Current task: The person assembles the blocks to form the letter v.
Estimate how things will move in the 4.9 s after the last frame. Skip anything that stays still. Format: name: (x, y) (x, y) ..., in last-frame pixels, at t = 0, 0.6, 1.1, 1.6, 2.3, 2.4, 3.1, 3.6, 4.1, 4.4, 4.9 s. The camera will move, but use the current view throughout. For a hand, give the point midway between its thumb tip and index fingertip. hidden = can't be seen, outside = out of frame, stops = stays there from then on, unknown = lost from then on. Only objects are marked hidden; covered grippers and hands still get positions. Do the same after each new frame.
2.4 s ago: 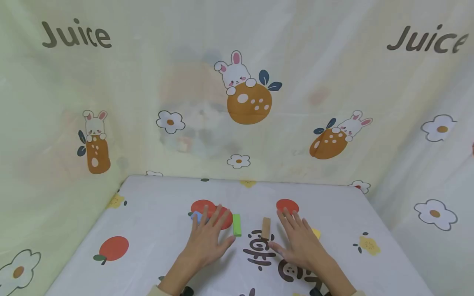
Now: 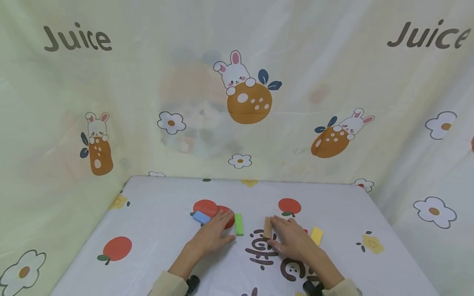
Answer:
green block: (239, 224) (239, 224) (239, 225) (240, 225) (239, 225) (239, 225) (243, 230) (241, 230) (243, 235) (243, 238) (244, 240)
light wooden block: (268, 227) (268, 227) (268, 227) (268, 228) (268, 229) (269, 229) (265, 233) (265, 233) (264, 236) (262, 239) (261, 241)
left hand: (242, 223) (244, 225) (246, 222) (246, 222) (246, 223) (246, 223) (249, 229) (248, 229) (250, 234) (250, 239) (252, 239)
right hand: (276, 227) (275, 227) (275, 227) (275, 227) (275, 228) (275, 228) (272, 233) (271, 234) (271, 238) (269, 239) (267, 242)

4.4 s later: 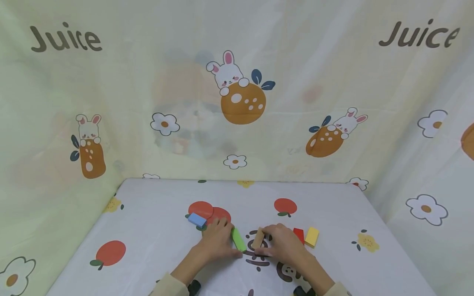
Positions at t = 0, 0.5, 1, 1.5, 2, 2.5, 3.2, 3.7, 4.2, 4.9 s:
left hand: (245, 240) (248, 239) (249, 240) (249, 240) (250, 240) (250, 240) (250, 240) (251, 236) (258, 259) (261, 269)
right hand: (265, 239) (263, 242) (263, 242) (263, 243) (263, 243) (263, 243) (263, 244) (274, 228) (296, 226) (299, 235)

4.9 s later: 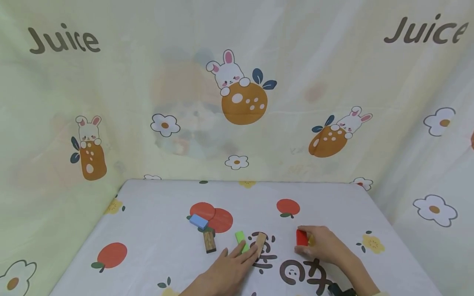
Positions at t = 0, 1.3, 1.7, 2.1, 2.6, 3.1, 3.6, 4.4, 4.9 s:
red block: (301, 238) (289, 235) (287, 234) (287, 234) (287, 234) (285, 233) (282, 231) (276, 228) (273, 227)
right hand: (302, 237) (291, 233) (290, 233) (293, 232) (295, 235) (293, 233) (291, 231) (285, 228) (284, 227)

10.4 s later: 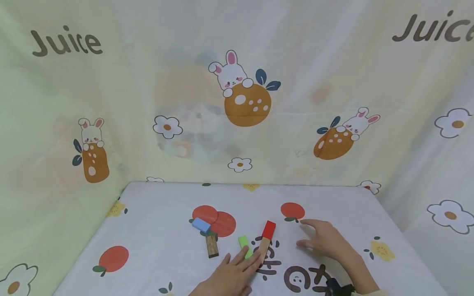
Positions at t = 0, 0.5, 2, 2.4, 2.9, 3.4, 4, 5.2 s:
yellow block: (322, 241) (322, 241) (318, 239) (307, 233) (300, 232) (300, 232) (299, 232) (288, 223)
right hand: (304, 231) (314, 237) (317, 237) (308, 230) (302, 230) (304, 231) (305, 232) (295, 223)

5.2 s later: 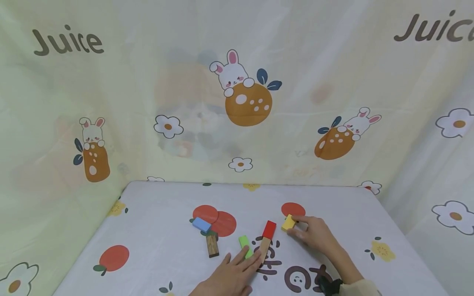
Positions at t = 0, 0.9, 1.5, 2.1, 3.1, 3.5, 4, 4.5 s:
yellow block: (289, 223) (285, 218) (281, 215) (279, 215) (276, 214) stops
right hand: (296, 223) (292, 218) (288, 215) (287, 214) (284, 213) stops

